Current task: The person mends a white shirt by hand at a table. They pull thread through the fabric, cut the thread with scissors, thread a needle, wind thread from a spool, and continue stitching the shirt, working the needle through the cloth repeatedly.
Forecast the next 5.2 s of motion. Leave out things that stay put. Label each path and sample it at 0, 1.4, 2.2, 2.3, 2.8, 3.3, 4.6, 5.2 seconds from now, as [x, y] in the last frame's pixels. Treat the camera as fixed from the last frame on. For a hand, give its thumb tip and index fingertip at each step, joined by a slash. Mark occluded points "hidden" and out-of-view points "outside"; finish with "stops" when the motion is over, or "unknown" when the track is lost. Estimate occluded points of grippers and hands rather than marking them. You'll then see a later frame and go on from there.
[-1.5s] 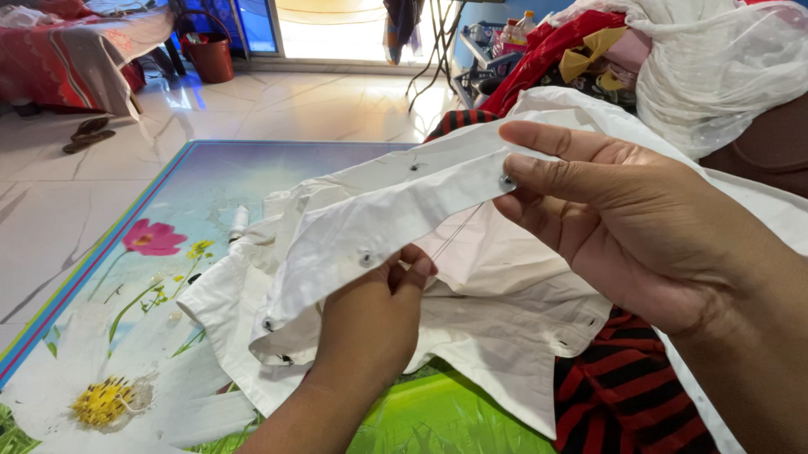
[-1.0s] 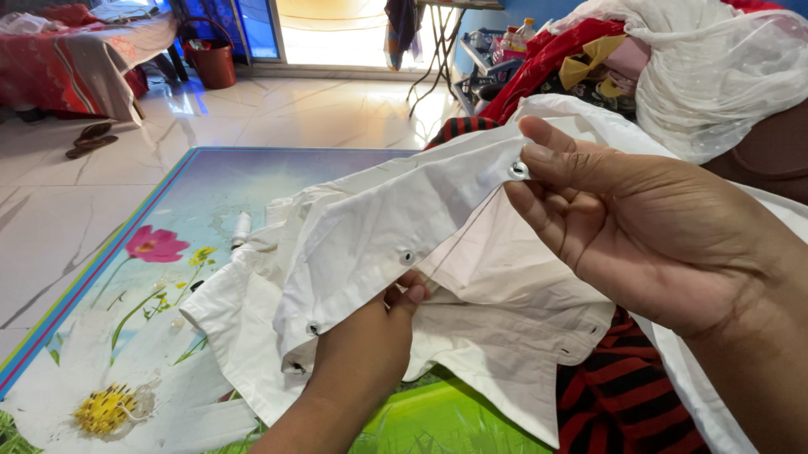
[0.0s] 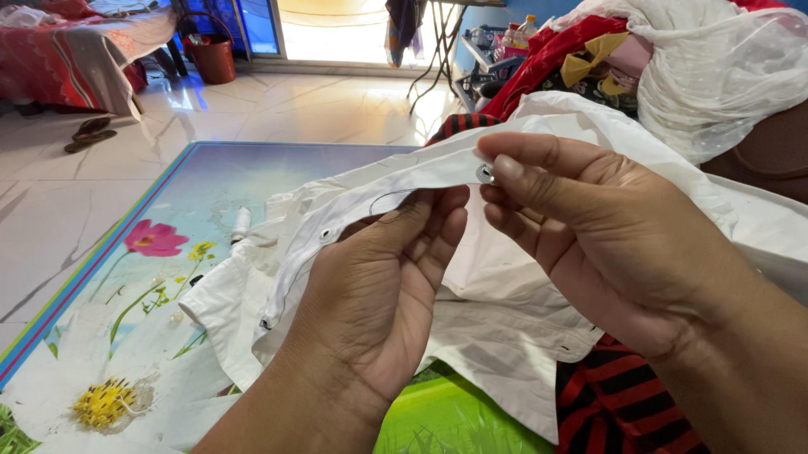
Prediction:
white shirt: [486, 240] [487, 260] [490, 266] [490, 267] [491, 258] [491, 260] [489, 241] [491, 248]
left hand: [417, 196]/[432, 183] [474, 202]/[472, 193] [471, 198]/[474, 191] [470, 204]/[472, 200] [472, 201]/[469, 201] [469, 205]/[467, 202] [462, 206]/[463, 204] [465, 210]/[462, 216]
right hand: [519, 160]/[484, 155] [507, 176]/[473, 168] [506, 185]/[484, 173] [507, 187]/[485, 175] [499, 180]/[469, 168] [501, 181]/[472, 163] [507, 178]/[466, 177] [502, 193]/[463, 182]

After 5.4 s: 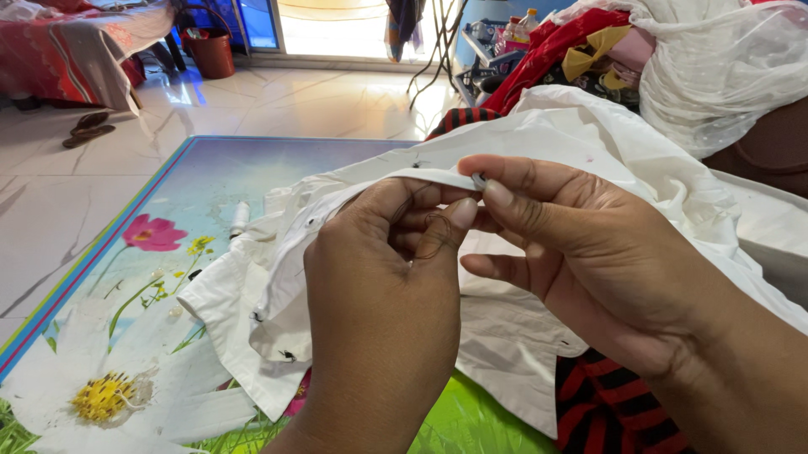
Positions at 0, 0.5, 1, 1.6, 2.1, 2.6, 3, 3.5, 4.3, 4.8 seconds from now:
white shirt: [492, 242] [488, 256] [487, 259] [486, 251] [489, 248] [489, 274] [488, 272] [483, 247] [481, 270] [494, 248]
left hand: [467, 201]/[460, 209] [481, 200]/[477, 204] [470, 201]/[467, 210] [475, 204]/[475, 211] [482, 207]/[480, 212] [491, 203]/[483, 213] [477, 212]/[478, 201] [471, 215]/[468, 214] [435, 216]/[431, 219] [354, 174]/[373, 172]
right hand: [505, 186]/[464, 174] [516, 177]/[466, 176] [509, 171]/[464, 184] [497, 189]/[451, 191] [496, 194]/[461, 194] [500, 188]/[468, 185] [508, 175]/[473, 185] [505, 174]/[462, 184] [482, 210]/[458, 202] [433, 323]/[463, 361]

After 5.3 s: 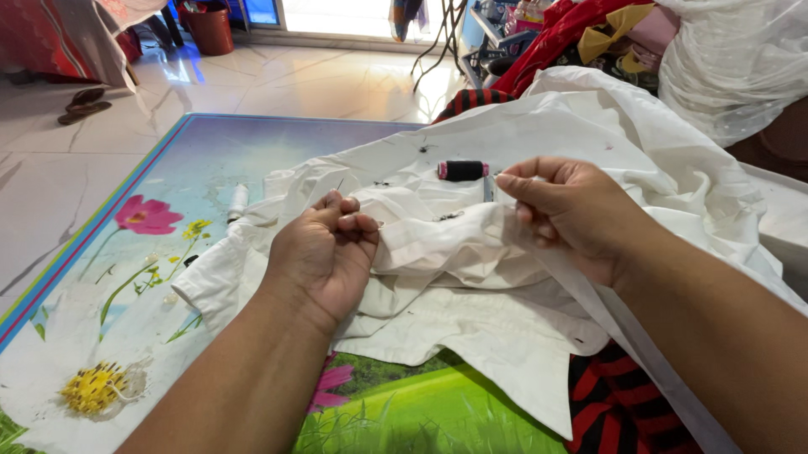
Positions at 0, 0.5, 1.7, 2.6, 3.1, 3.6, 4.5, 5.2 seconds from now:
sewing needle: [338, 187] hidden [313, 139] [311, 128] hidden hidden [465, 213] [467, 221]
small metal scissors: [489, 193] [490, 219] [467, 173] [430, 260] [478, 226] [458, 233] stops
left hand: [335, 196]/[337, 197] [316, 206]/[313, 204] [315, 163]/[306, 147] [312, 144]/[309, 137] [341, 152]/[349, 154] [403, 212]/[409, 215] [424, 229]/[430, 238] [448, 225]/[450, 205]
right hand: [503, 179]/[503, 187] [469, 256]/[509, 256] [464, 220]/[471, 222] [447, 323]/[492, 300] [491, 262]/[517, 228] [469, 252]/[469, 247] [486, 199]/[473, 207] [496, 212]/[486, 220]

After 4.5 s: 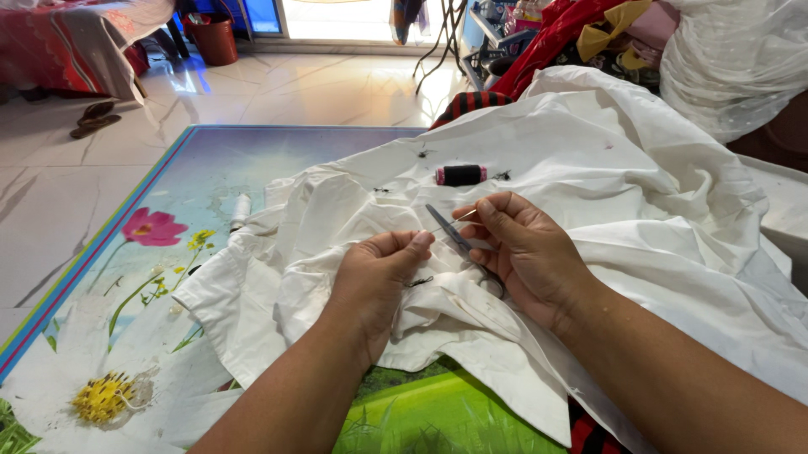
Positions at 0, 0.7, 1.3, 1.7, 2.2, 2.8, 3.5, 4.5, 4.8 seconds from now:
pink spool of black thread: [461, 175] [461, 175] [461, 175] [461, 175] [461, 175] [464, 176] [431, 208] [452, 254] [447, 244]
left hand: [425, 233]/[432, 242] [448, 229]/[450, 209] [403, 202]/[407, 208] [328, 117]/[330, 124] [393, 225]/[388, 224] [454, 182]/[451, 164] [415, 204]/[421, 211] [452, 207]/[445, 211] [450, 193]/[445, 198]
right hand: [486, 201]/[474, 210] [497, 215]/[487, 223] [506, 215]/[500, 222] [503, 214]/[498, 222] [497, 221]/[494, 225] [498, 219]/[490, 226] [491, 222]/[475, 217] [458, 229]/[450, 230] [466, 226]/[463, 235]

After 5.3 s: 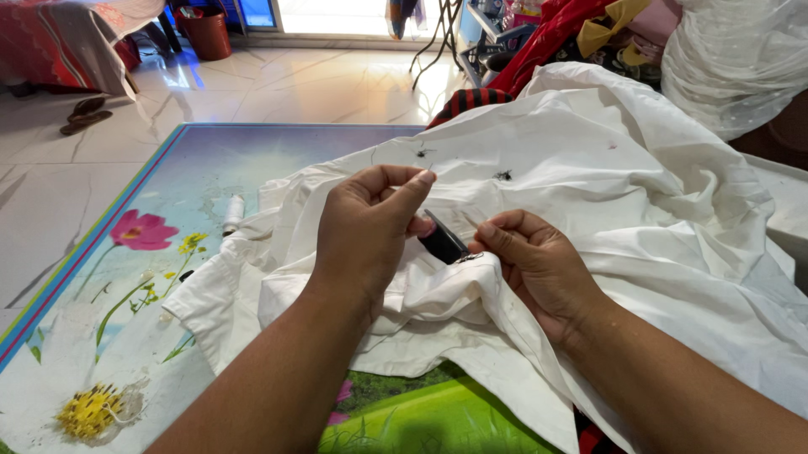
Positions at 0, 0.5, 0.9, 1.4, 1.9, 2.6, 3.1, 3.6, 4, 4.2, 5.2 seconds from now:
sewing needle: [471, 221] [466, 220] [460, 230] [452, 236] stops
pink spool of black thread: [441, 243] [447, 268] stops
left hand: [427, 178]/[428, 185] [452, 235]/[451, 242] [442, 230]/[447, 234] [443, 232]/[447, 236] [443, 237]/[446, 239] [443, 238]/[448, 242] stops
right hand: [492, 224]/[490, 227] [485, 225]/[480, 227] [476, 234]/[473, 235] [464, 241]/[452, 244] [464, 247]/[455, 247] stops

